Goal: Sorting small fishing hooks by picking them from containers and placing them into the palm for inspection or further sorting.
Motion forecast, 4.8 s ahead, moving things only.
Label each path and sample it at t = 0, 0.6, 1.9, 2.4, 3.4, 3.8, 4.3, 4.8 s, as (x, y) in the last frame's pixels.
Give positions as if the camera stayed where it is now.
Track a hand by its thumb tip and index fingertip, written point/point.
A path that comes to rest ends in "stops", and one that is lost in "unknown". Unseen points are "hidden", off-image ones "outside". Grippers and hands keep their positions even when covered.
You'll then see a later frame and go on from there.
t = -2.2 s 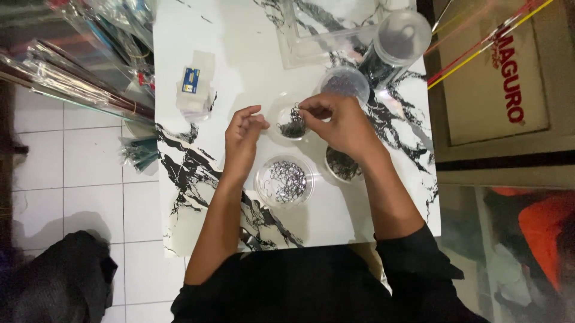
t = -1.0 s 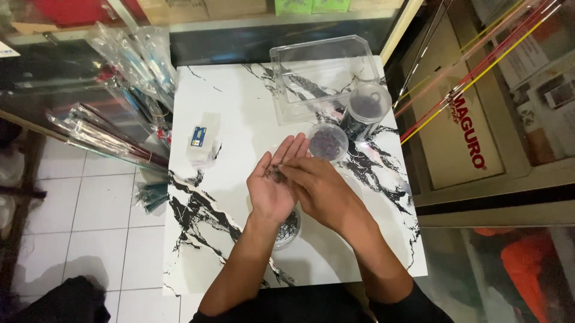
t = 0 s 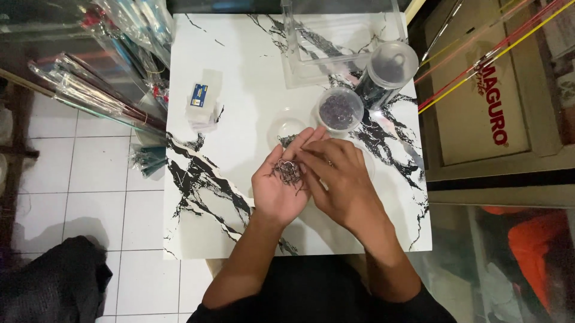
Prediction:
bunch of small metal fishing hooks: (287, 172) (277, 175) (272, 178) (266, 177) (248, 178) (255, 182) (256, 184) (289, 188)
left hand: (281, 148)/(311, 128) (267, 153)/(291, 130) (263, 157)/(284, 133) (256, 157)/(275, 132) (235, 160)/(248, 133) (240, 164)/(257, 136) (244, 165)/(258, 139) (280, 168)/(298, 145)
right hand: (306, 167)/(297, 158) (298, 188)/(291, 176) (296, 189)/(289, 174) (295, 186)/(290, 178) (289, 198)/(286, 192) (274, 201)/(276, 195) (328, 182)/(327, 179) (352, 185)/(353, 178)

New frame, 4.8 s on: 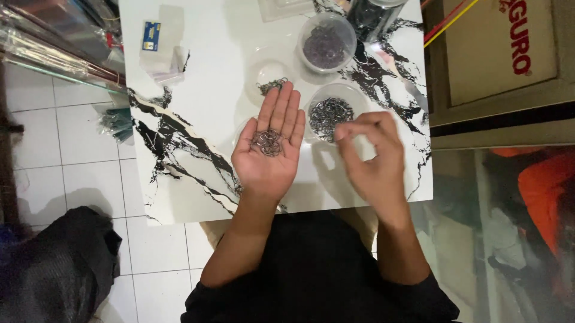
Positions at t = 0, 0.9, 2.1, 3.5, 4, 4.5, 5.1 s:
bunch of small metal fishing hooks: (267, 143) (281, 143) (268, 147) (263, 144) (252, 144) (244, 146) (254, 146)
left hand: (254, 120)/(274, 90) (270, 120)/(292, 93) (257, 125)/(279, 96) (251, 123)/(272, 94) (240, 123)/(260, 92) (230, 125)/(249, 93) (241, 125)/(262, 94)
right hand: (337, 134)/(337, 125) (333, 135)/(336, 124) (282, 152)/(280, 147) (281, 160)/(280, 152) (276, 156)/(275, 150) (266, 157)/(267, 156) (277, 147)/(276, 143)

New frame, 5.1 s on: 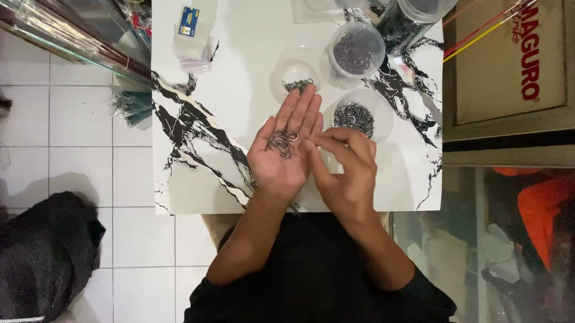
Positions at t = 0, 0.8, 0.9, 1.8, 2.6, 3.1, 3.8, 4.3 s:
bunch of small metal fishing hooks: (282, 142) (296, 139) (292, 141) (276, 141) (267, 139) (244, 138) (264, 143) (286, 141)
left hand: (273, 120)/(295, 91) (288, 116)/(311, 89) (285, 117)/(307, 90) (265, 120)/(287, 90) (258, 117)/(275, 89) (230, 118)/(244, 87) (250, 122)/(272, 91) (278, 119)/(302, 91)
right hand: (311, 144)/(312, 140) (322, 156)/(325, 151) (318, 155)/(320, 149) (289, 159)/(289, 152) (298, 152)/(296, 147) (299, 149)/(298, 144) (275, 158)/(279, 156) (321, 147)/(323, 143)

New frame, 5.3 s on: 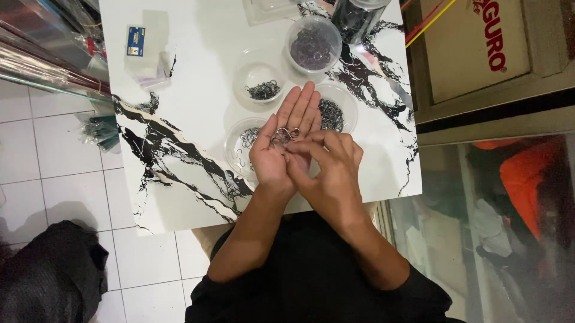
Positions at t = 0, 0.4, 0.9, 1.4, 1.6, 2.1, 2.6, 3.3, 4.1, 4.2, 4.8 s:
bunch of small metal fishing hooks: (284, 136) (282, 137) (284, 137) (282, 138) (282, 139) (279, 140) (263, 141) (244, 148) (266, 148) (273, 147) (288, 142)
left hand: (273, 117)/(297, 89) (274, 116)/(297, 89) (277, 117)/(301, 91) (274, 118)/(297, 92) (274, 118)/(297, 92) (270, 117)/(292, 92) (252, 119)/(274, 90) (231, 126)/(253, 95) (257, 124)/(281, 97) (262, 122)/(290, 98) (270, 119)/(299, 94)
right hand: (290, 160)/(292, 151) (338, 130)/(342, 117) (305, 145)/(304, 137) (312, 141)/(308, 131) (315, 142)/(310, 135) (327, 136)/(319, 127) (333, 127)/(332, 112) (260, 161)/(260, 150) (316, 132)/(316, 127) (326, 131)/(331, 122) (299, 145)/(298, 140)

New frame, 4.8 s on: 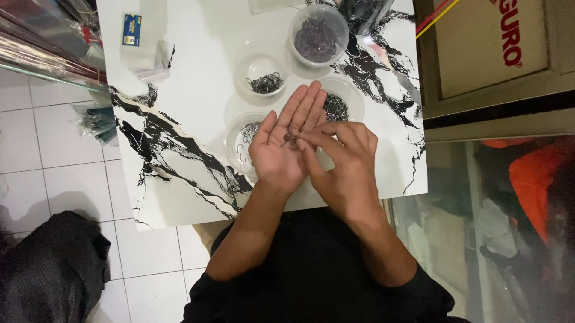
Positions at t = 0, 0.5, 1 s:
right hand: (302, 143)/(301, 138) (315, 139)/(313, 134) (324, 132)/(322, 124)

